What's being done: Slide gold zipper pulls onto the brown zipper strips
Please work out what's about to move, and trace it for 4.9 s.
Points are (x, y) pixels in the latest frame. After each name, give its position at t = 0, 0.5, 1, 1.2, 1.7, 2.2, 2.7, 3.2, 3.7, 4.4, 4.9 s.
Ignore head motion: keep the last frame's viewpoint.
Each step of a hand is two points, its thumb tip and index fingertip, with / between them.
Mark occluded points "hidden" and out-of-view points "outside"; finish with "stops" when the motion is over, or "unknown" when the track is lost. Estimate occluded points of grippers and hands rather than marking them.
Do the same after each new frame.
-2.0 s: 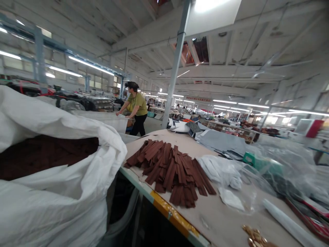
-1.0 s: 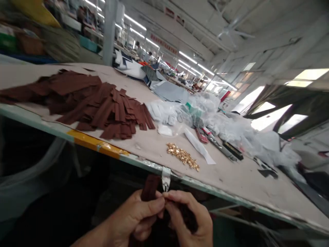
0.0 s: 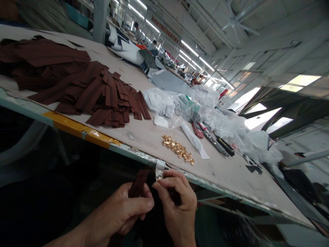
brown zipper strip: hidden (147, 212) (151, 207) (147, 212) (150, 213) (152, 209) (150, 208) (153, 208) (151, 209) (152, 206) (152, 209)
brown zipper strip: (137, 188) (142, 197) (139, 191) (137, 184) (138, 179) (139, 176) (141, 174) (141, 177) (139, 174) stops
bunch of brown zippers with gold pulls: (158, 223) (160, 236) (159, 234) (161, 237) (162, 234) (161, 228) (161, 223) (164, 223) (162, 226) (164, 222) (162, 224)
left hand: (156, 198)/(149, 201) (162, 197)/(158, 218) (158, 189)/(153, 200) (158, 186)/(150, 194) (157, 182)/(152, 194) (160, 184)/(150, 194) (163, 179)/(153, 187) (162, 178)/(152, 186) (159, 179)/(148, 187) (161, 177)/(153, 184) (157, 180)/(148, 187)
right hand: (160, 184)/(158, 186) (150, 204)/(154, 208) (160, 197)/(157, 198) (159, 206)/(156, 207) (167, 191)/(160, 201) (164, 188)/(167, 198) (163, 182)/(164, 193) (165, 179)/(164, 190) (163, 185)/(165, 196) (164, 177)/(165, 187) (163, 183)/(165, 194)

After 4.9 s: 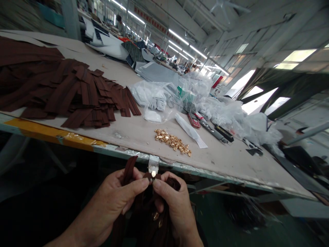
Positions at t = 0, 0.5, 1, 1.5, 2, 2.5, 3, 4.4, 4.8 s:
brown zipper strip: (144, 209) (144, 208) (146, 208) (148, 200) (171, 203) hidden hidden hidden hidden
brown zipper strip: (127, 176) (131, 175) (130, 177) (135, 172) (135, 180) (129, 179) (127, 184) (129, 193) (134, 212)
bunch of brown zippers with gold pulls: (157, 224) (158, 221) (161, 216) (167, 200) (182, 202) (173, 194) (155, 228) (154, 222) (159, 242)
gold zipper pull: (154, 174) (154, 174) (153, 174) (161, 177) hidden hidden hidden hidden hidden
gold zipper pull: hidden hidden hidden hidden hidden hidden (153, 184) (150, 175) (154, 175)
left hand: (149, 178)/(140, 186) (153, 176)/(144, 183) (152, 171)/(144, 183) (157, 171)/(154, 175) (156, 184)/(149, 192) (149, 179)/(144, 187) (149, 183)/(147, 197) (147, 202)/(141, 207) (153, 229)/(144, 239)
right hand: (155, 180)/(160, 191) (154, 177)/(159, 186) (156, 166)/(159, 178) (163, 146)/(165, 159) (168, 159)/(169, 160) (162, 141)/(163, 148) (157, 191)/(151, 191) (149, 175)/(152, 178) (146, 198)/(147, 195)

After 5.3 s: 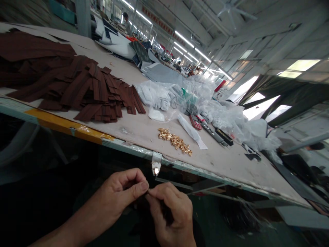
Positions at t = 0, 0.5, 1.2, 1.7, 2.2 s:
brown zipper strip: (142, 204) (141, 201) (150, 197) stops
bunch of brown zippers with gold pulls: (154, 232) (155, 226) (158, 217) (158, 213) (163, 211)
left hand: (151, 182)/(145, 194) (151, 180)/(145, 187) (155, 176)/(148, 186) (157, 173)/(149, 182) (157, 167)/(148, 181)
right hand: (152, 198)/(146, 200) (152, 189)/(154, 193) (161, 177)/(165, 187) (159, 174)/(162, 184) (161, 167)/(162, 178)

